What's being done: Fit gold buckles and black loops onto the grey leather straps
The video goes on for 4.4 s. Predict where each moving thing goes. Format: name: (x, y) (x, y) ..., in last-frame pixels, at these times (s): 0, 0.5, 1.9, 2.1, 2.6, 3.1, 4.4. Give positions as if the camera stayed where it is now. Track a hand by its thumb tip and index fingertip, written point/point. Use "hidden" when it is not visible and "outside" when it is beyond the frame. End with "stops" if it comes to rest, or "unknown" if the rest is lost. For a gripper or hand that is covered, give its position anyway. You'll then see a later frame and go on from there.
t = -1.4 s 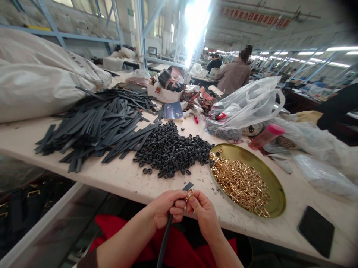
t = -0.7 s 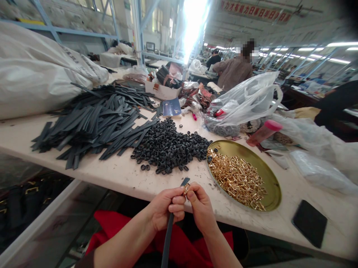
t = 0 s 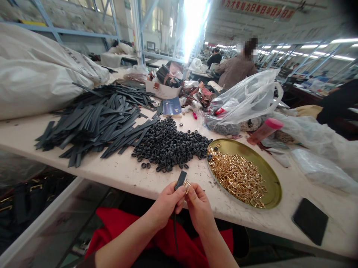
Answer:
grey leather strap: (175, 214) (178, 192) (174, 235) (174, 231) (166, 252) (184, 234) (166, 221)
gold buckle: (187, 186) (188, 192) (188, 196) (187, 195) (192, 215) (194, 239) (185, 199)
left hand: (187, 187)/(184, 194) (188, 191)/(184, 198) (189, 197)/(188, 200) (188, 195)/(182, 202) (194, 219)/(190, 226) (195, 247)/(189, 253) (185, 191)/(181, 203)
right hand: (191, 189)/(188, 195) (187, 195)/(188, 201) (191, 198)/(192, 203) (188, 199)/(189, 205) (190, 224)/(190, 242) (191, 251)/(188, 265) (187, 202)/(184, 210)

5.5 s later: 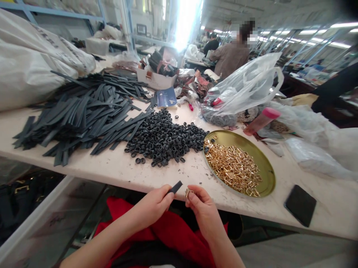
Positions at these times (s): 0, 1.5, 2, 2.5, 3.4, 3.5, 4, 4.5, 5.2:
grey leather strap: (174, 189) (182, 199) (182, 196) (178, 188) (179, 189) (180, 189) (169, 180) (178, 185) (173, 198)
gold buckle: (188, 193) (174, 201) (174, 198) (170, 186) (172, 188) (172, 190) (162, 183) (167, 188) (176, 196)
black loop: hidden hidden hidden hidden hidden hidden (184, 161) (183, 180) (181, 198)
left hand: (175, 196)/(175, 207) (179, 206)/(171, 214) (180, 203)/(172, 205) (176, 188)/(168, 193) (174, 191)/(169, 198) (176, 193)/(169, 200) (169, 182)/(170, 186) (179, 185)/(177, 193) (177, 199)/(172, 193)
right hand: (190, 194)/(189, 187) (179, 210)/(179, 203) (181, 200)/(179, 203) (178, 190)/(178, 193) (176, 190)/(178, 193) (176, 192)/(178, 195) (183, 161)/(182, 161) (185, 180)/(185, 180) (183, 194)/(178, 197)

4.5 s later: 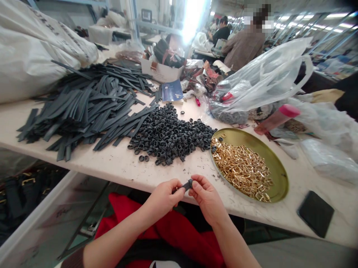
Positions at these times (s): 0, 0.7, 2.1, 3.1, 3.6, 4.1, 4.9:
grey leather strap: (183, 188) (179, 202) (186, 247) (193, 194) (196, 174) (192, 173) (186, 171)
gold buckle: (173, 190) (182, 198) hidden hidden hidden hidden (206, 177)
black loop: (190, 183) (188, 202) hidden (195, 196) (200, 178) (200, 177) (199, 175)
left hand: (185, 188)/(183, 196) (183, 204)/(178, 196) outside/(190, 252) (193, 192)/(189, 203) (197, 170)/(192, 171) (136, 125)/(134, 127) (164, 179)/(157, 183)
right hand: (193, 183)/(192, 182) (191, 200)/(184, 202) (183, 248)/(184, 255) (202, 193)/(196, 192) (204, 177)/(200, 175) unknown

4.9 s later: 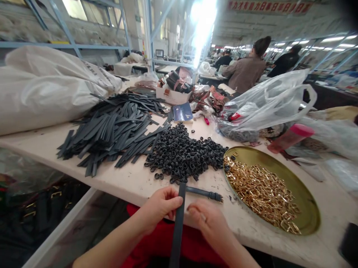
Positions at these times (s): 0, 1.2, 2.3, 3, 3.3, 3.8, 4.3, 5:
grey leather strap: (179, 223) (202, 233) (204, 211) (209, 205) (203, 213) (209, 208) (209, 204) (209, 210)
black loop: hidden (213, 198) (206, 210) hidden hidden hidden hidden hidden
gold buckle: hidden hidden hidden hidden hidden (217, 198) (207, 209) (204, 215)
left hand: (184, 199)/(177, 202) (204, 211)/(202, 209) (204, 217)/(204, 208) (207, 208)/(207, 216) (208, 217)/(208, 221) (207, 211)/(206, 221) (208, 209)/(205, 216) (205, 214)/(203, 221)
right hand: (189, 210)/(189, 216) (217, 196)/(214, 197) (206, 210)/(207, 195) (237, 181)/(241, 179) (238, 180)/(241, 180) (220, 198)/(217, 196) (210, 204)/(208, 209) (212, 208)/(209, 213)

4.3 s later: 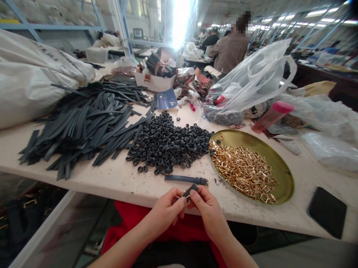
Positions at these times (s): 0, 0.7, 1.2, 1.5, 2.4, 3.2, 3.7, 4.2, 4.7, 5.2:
grey leather strap: (189, 192) (189, 199) (189, 208) (190, 209) (173, 180) (179, 211) (177, 202) (180, 198) (187, 218) (185, 201)
gold buckle: (187, 197) (184, 204) (182, 211) (182, 208) hidden (180, 210) (181, 200) (199, 190) hidden hidden
black loop: hidden hidden hidden hidden (194, 166) (184, 201) (185, 203) (190, 198) hidden hidden
left hand: (188, 197)/(185, 204) (185, 203)/(183, 209) (184, 210)/(182, 217) (185, 211)/(182, 217) (176, 182)/(176, 188) (182, 209)/(187, 202) (181, 203)/(178, 202) (184, 205)/(184, 202) (189, 222)/(192, 219) (189, 204)/(188, 211)
right hand: (190, 192)/(188, 196) (192, 195)/(190, 200) (187, 208)/(187, 208) (188, 209)/(190, 211) (187, 167)/(188, 171) (187, 200)/(184, 198) (185, 198)/(180, 203) (190, 190)/(194, 190) (190, 215)/(190, 217) (195, 194)/(193, 196)

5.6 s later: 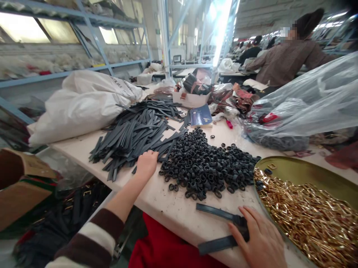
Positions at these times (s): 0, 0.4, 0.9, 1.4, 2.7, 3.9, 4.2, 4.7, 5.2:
grey leather strap: (221, 243) (231, 227) stops
black loop: (233, 240) (236, 236) (240, 229) (244, 224) (244, 224) (244, 224) (244, 224) (244, 224) hidden
grey leather strap: hidden hidden (203, 264) (197, 249) outside (229, 230) (236, 248) (231, 260) (227, 221)
left hand: (157, 159)/(160, 157) (154, 158)/(155, 157) (221, 250)/(221, 252) (213, 227)/(213, 227) outside (227, 230)/(223, 244) (235, 251)/(230, 265) outside (236, 233)/(234, 230)
right hand: (231, 226)/(240, 209) (236, 214)/(245, 202) (238, 209)/(231, 210) (234, 193)/(234, 196) (249, 259)/(243, 263) (284, 212)/(282, 214) (284, 208)/(289, 211) (280, 205)/(284, 208) (245, 220)/(247, 224)

